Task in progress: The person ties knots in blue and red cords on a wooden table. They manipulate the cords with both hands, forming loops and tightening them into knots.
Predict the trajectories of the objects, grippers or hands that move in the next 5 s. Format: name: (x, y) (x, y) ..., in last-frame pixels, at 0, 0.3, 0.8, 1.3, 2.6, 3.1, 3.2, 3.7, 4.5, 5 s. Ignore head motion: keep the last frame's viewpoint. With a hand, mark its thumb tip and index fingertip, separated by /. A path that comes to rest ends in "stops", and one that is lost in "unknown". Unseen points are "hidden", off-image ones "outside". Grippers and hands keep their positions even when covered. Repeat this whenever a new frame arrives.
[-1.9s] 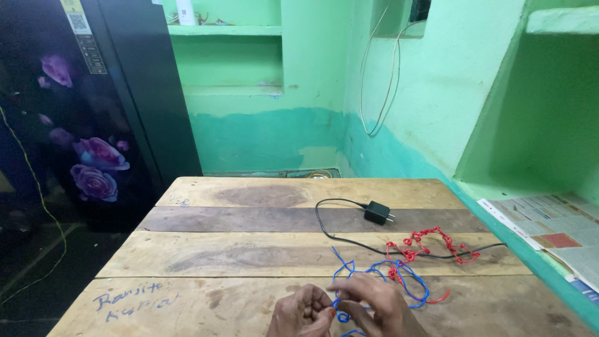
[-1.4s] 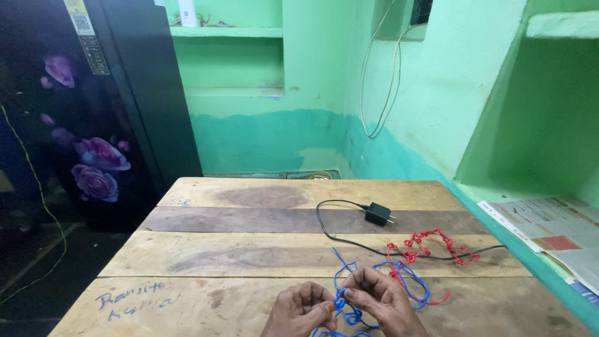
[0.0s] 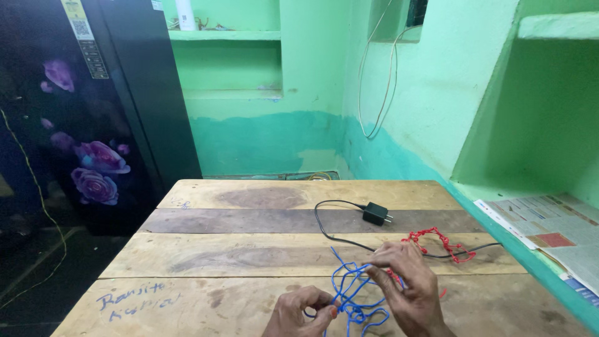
blue cord: (354, 295) (346, 300) (346, 301) (343, 299) (362, 293) (356, 288) (356, 290) (366, 291) (368, 262) (371, 280)
left hand: (332, 310)/(332, 304) (321, 304)/(320, 298) (326, 308)/(323, 302) (319, 299)/(317, 299) (335, 308)/(340, 315) (319, 293)/(326, 296) (313, 289)/(318, 291) (335, 304)/(337, 298) (229, 216)/(220, 216) (312, 280)/(308, 248)
right hand: (365, 271)/(369, 262) (351, 287)/(346, 262) (364, 276)/(367, 271) (360, 278)/(355, 247) (356, 321)/(353, 302) (359, 328)/(363, 322) outside (343, 316)/(339, 280) (443, 225)/(450, 222) (394, 258)/(395, 251)

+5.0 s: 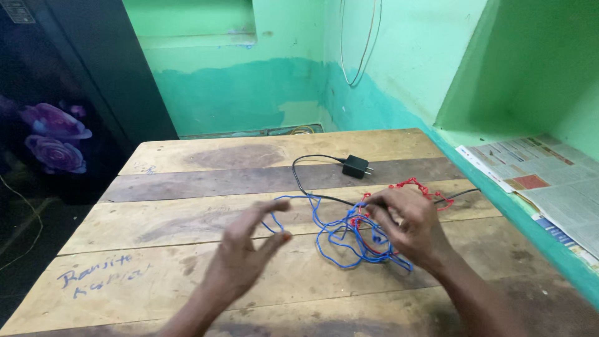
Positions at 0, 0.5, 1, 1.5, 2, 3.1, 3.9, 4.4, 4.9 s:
blue cord: (348, 234) (328, 236) (330, 235) (332, 237) (331, 234) (367, 230) (362, 238) (365, 237) (367, 240)
left hand: (286, 238)/(281, 207) (326, 266)/(328, 260) (317, 270)/(316, 270) (320, 271)/(316, 270) (320, 257)/(319, 259) (376, 190)/(378, 190) (368, 195)/(364, 194) (374, 202)/(368, 197) (376, 209)/(372, 203)
right hand: (371, 211)/(372, 204) (344, 244)/(343, 237) (333, 265)/(331, 249) (331, 271)/(328, 261) (336, 260)/(334, 248) (387, 185)/(386, 185) (382, 188)/(375, 186) (399, 180)/(391, 186) (393, 191)/(391, 196)

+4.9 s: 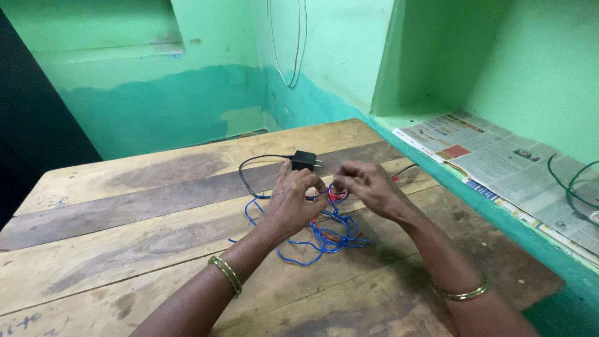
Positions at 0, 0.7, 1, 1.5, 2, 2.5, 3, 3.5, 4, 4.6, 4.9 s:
left hand: (323, 197)/(319, 192) (319, 192)/(312, 192) (316, 187)/(311, 190) (315, 188)/(315, 186) (314, 192)/(317, 186) (310, 185)/(309, 174) (316, 181)/(318, 167) (312, 178)/(307, 176) (319, 184)/(315, 181) (324, 188)/(321, 191) (321, 185)/(319, 185)
right hand: (336, 177)/(335, 182) (337, 176)/(337, 171) (361, 157)/(359, 140) (387, 139)/(387, 139) (342, 165)/(348, 161) (394, 161)/(383, 145) (329, 202)/(324, 196) (346, 182)/(342, 176) (336, 189)/(333, 179) (327, 192)/(325, 184) (334, 186)/(331, 178)

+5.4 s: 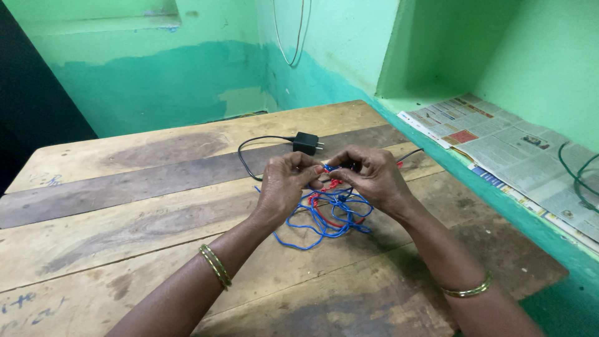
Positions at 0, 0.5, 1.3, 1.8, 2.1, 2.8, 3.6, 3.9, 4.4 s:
right hand: (333, 174)/(334, 165) (324, 181)/(328, 173) (327, 169)/(333, 164) (332, 170)/(330, 156) (336, 170)/(336, 164) (343, 155)/(341, 153) (362, 135)/(351, 147) (334, 171)/(333, 164) (373, 134)/(383, 110)

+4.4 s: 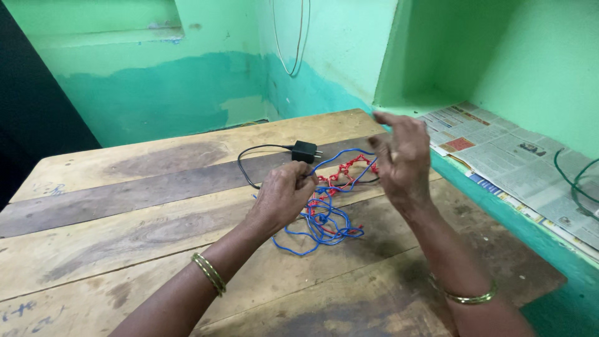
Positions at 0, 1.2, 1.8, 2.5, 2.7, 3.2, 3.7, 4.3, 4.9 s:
blue cord: (324, 208) (334, 206) (365, 211) (368, 221) (358, 225) (321, 217) (326, 225) (296, 203) (295, 205)
left hand: (311, 183)/(308, 180) (332, 185)/(326, 162) (339, 217)/(342, 211) (372, 216)/(371, 214) (352, 219)/(354, 219) (317, 172)/(319, 174) (322, 176)/(319, 175) (249, 151)/(244, 150) (194, 201)/(181, 156)
right hand: (368, 141)/(378, 117) (401, 127)/(393, 127) (502, 100)/(494, 103) (487, 103)/(484, 103) (493, 102)/(488, 102) (347, 163)/(334, 169) (327, 199)/(319, 201) (362, 160)/(358, 147) (360, 153)/(354, 139)

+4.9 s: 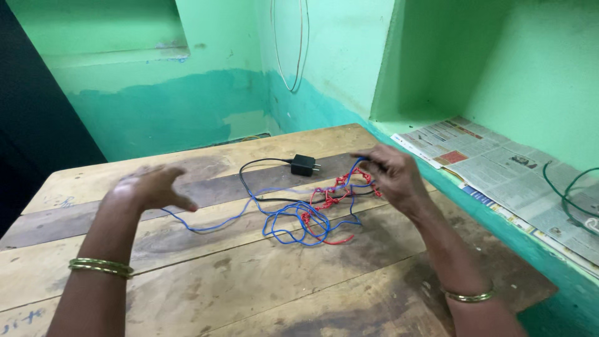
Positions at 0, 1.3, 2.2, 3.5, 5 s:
blue cord: (298, 217) (304, 215) (305, 216) (309, 215) (316, 209)
left hand: (199, 213)/(188, 169) (325, 193)/(326, 194) (312, 184)/(318, 187) (313, 186)/(310, 186) (298, 184)/(291, 185)
right hand: (360, 167)/(354, 153) (331, 200)/(332, 184) (329, 193)/(330, 189) (365, 171)/(361, 178) (417, 133)/(416, 133)

